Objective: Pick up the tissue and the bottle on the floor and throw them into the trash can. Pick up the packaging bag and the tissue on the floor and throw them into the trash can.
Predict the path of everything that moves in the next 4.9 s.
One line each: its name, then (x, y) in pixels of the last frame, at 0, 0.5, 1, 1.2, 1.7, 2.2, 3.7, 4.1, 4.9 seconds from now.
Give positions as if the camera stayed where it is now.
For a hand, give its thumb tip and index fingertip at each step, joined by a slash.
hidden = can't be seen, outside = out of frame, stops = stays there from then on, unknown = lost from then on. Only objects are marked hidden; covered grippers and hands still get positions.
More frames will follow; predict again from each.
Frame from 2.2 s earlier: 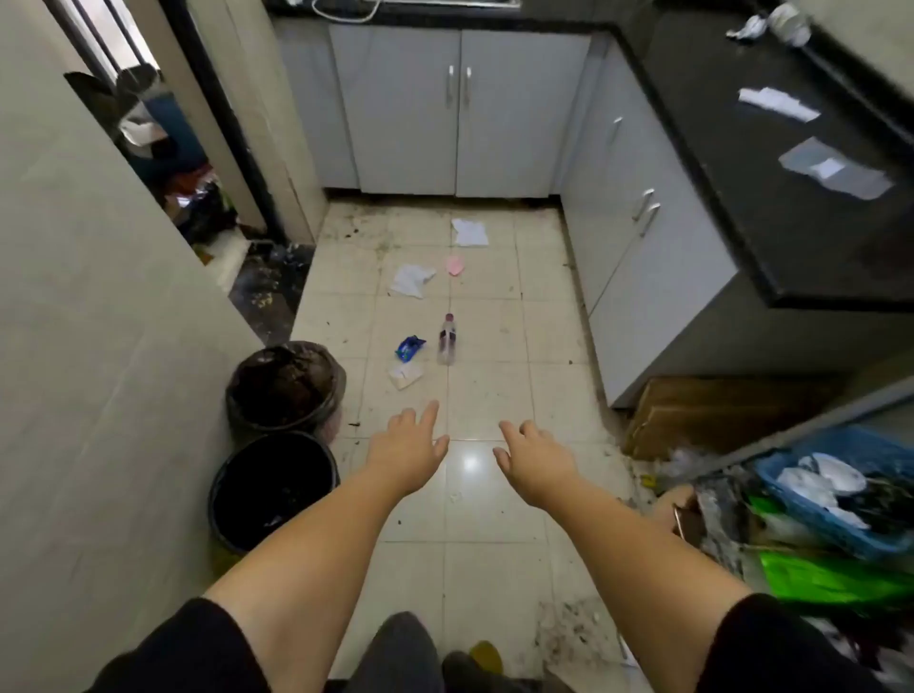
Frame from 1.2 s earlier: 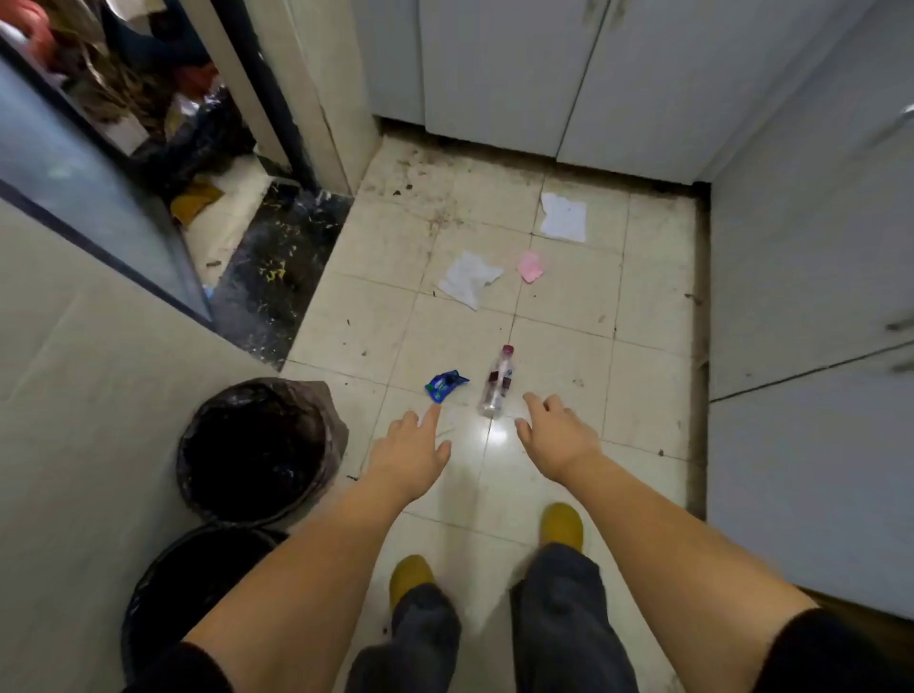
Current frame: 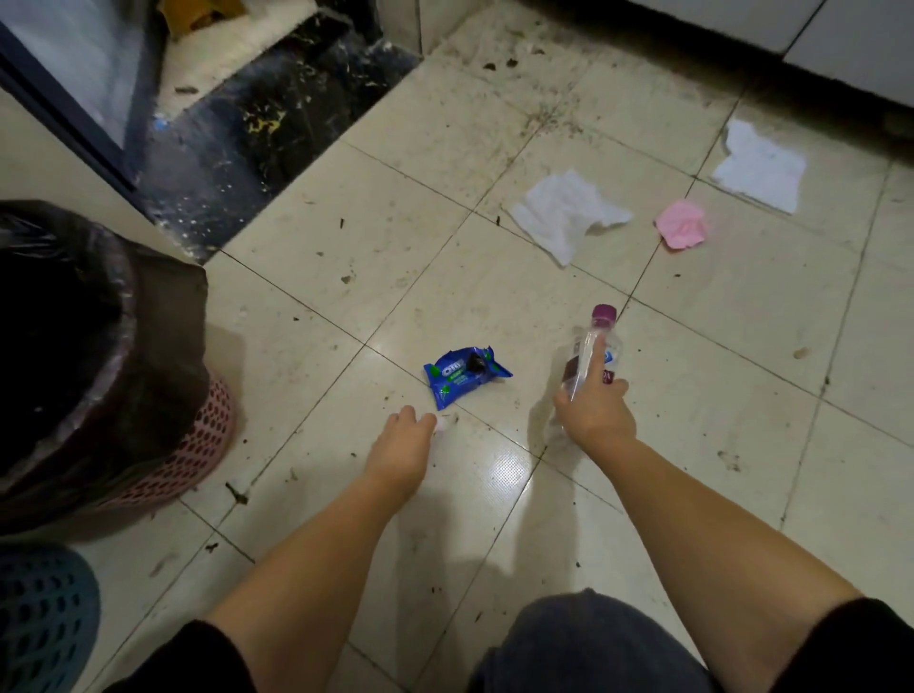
small white tissue: (440, 423) (81, 235) (104, 407) (90, 457) stops
clear bottle with pink cap: (586, 372) (247, 145) (130, 224) (14, 187) outside outside hidden hidden hidden
blue Oreo wrapper: (464, 373) (464, 373) (464, 373) (464, 373) (464, 373) (464, 373) (464, 373) (478, 380) (465, 311)
crumpled white tissue: (566, 213) (566, 213) (566, 213) (566, 213) (566, 213) (566, 213) (566, 213) (563, 204) (510, 249)
left hand: (412, 445)/(425, 420) (23, 284)/(48, 256) (43, 420)/(38, 382) outside outside outside (486, 344)/(501, 304) (482, 357)/(492, 329) (444, 284)/(445, 285)
right hand: (567, 386)/(605, 338) (231, 188)/(241, 61) (112, 269)/(125, 152) (11, 243)/outside outside outside (598, 230)/(596, 213) (567, 224)/(561, 198) (521, 218)/(519, 225)

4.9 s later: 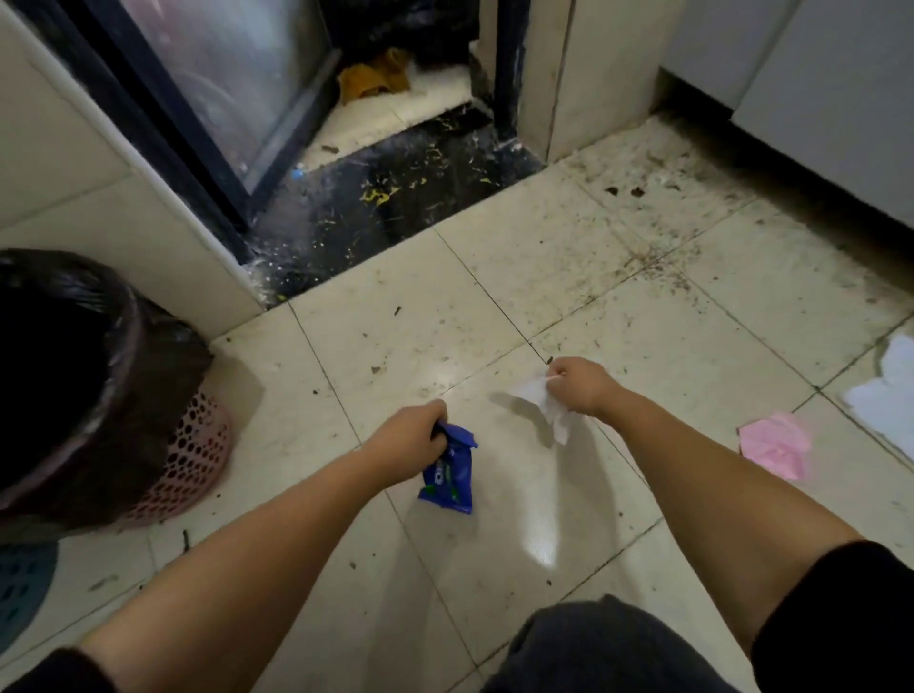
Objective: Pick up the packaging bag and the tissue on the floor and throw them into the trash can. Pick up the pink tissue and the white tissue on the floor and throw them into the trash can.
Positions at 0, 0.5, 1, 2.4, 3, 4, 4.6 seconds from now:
blue Oreo wrapper: (450, 469) (74, 277) (93, 440) hidden hidden (103, 437) (103, 437)
crumpled white tissue: (543, 402) (109, 231) (115, 407) hidden hidden (58, 434) hidden
pink tissue: (775, 446) (775, 446) (775, 446) (775, 446) (765, 462) outside (41, 486)
square white tissue: (888, 396) (888, 396) (888, 396) (888, 396) (911, 398) (53, 235) (115, 413)
left hand: (441, 429)/(442, 431) outside/(0, 260) (40, 436)/(62, 427) (770, 443)/(771, 415) (740, 464)/(764, 445) (2, 305)/(4, 281) (54, 475)/(72, 458)
right hand: (559, 380)/(553, 388) (119, 211)/(123, 215) (132, 431)/(160, 402) (870, 432)/(868, 415) (881, 424)/(882, 410) (93, 265)/(92, 258) (104, 469)/(133, 432)

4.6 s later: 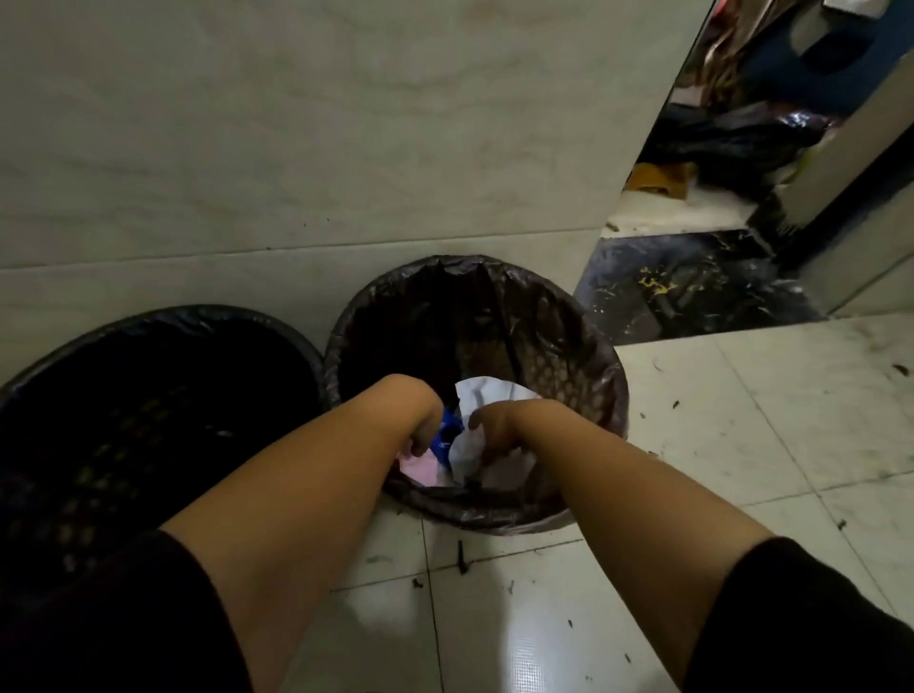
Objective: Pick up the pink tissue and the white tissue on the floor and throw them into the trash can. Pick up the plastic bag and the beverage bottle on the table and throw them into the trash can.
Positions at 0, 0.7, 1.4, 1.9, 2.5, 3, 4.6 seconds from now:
left hand: (412, 451)/(411, 436) (806, 45)/(725, 105) unknown
right hand: (472, 468)/(473, 436) outside/(831, 135) unknown

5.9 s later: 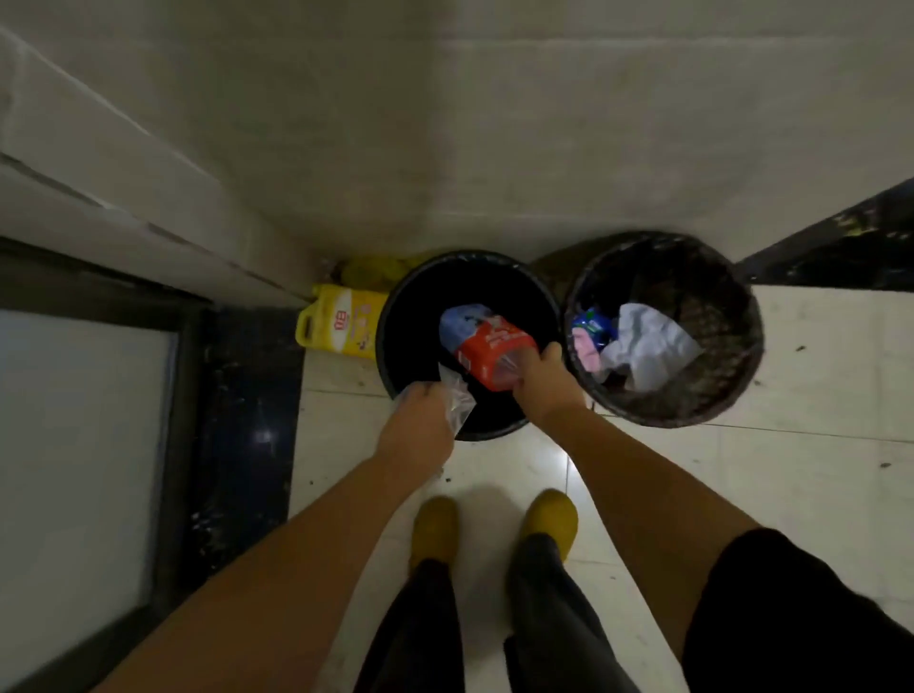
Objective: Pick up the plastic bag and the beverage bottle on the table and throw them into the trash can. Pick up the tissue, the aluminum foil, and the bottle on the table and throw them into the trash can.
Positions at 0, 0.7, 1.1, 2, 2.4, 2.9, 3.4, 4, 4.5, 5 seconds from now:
clear plastic bag: (446, 399) (515, 342) (655, 319) hidden hidden hidden hidden hidden hidden hidden
red-labelled beverage bottle: (488, 347) (473, 366) stops
left hand: (439, 412)/(443, 389) (498, 358)/(495, 344) (634, 347)/(636, 316) (827, 315)/(827, 274) unknown
right hand: (527, 381)/(531, 351) (562, 361)/(565, 343) (650, 433)/(646, 417) outside unknown

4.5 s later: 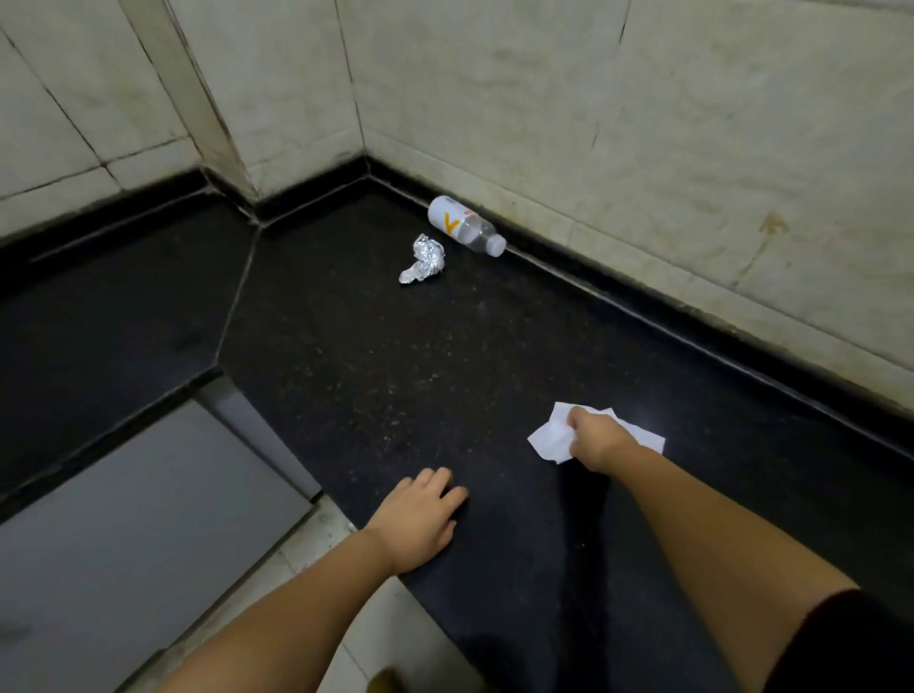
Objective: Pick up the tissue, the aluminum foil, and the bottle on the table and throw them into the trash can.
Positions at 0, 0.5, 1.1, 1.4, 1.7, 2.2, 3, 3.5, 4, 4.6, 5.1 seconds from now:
long folded white tissue: (588, 433) (516, 304) (528, 283) (530, 280) (536, 275) (366, 391) hidden hidden hidden outside outside
crumpled aluminum foil: (424, 259) (424, 259) (428, 257) (406, 267) (376, 270) (94, 532) hidden hidden hidden hidden outside
white-labelled bottle with orange V: (466, 226) (466, 226) (460, 223) (448, 227) (431, 221) (200, 407) hidden hidden hidden outside hidden
left hand: (457, 515)/(464, 484) (438, 338)/(449, 330) (426, 275)/(438, 245) (404, 282)/(415, 254) (376, 288)/(380, 257) (106, 558)/(88, 514) unknown
right hand: (576, 440)/(574, 428) (518, 312)/(524, 311) (478, 252)/(497, 248) (472, 252)/(492, 249) (465, 251)/(485, 244) (266, 417)/(285, 393) unknown

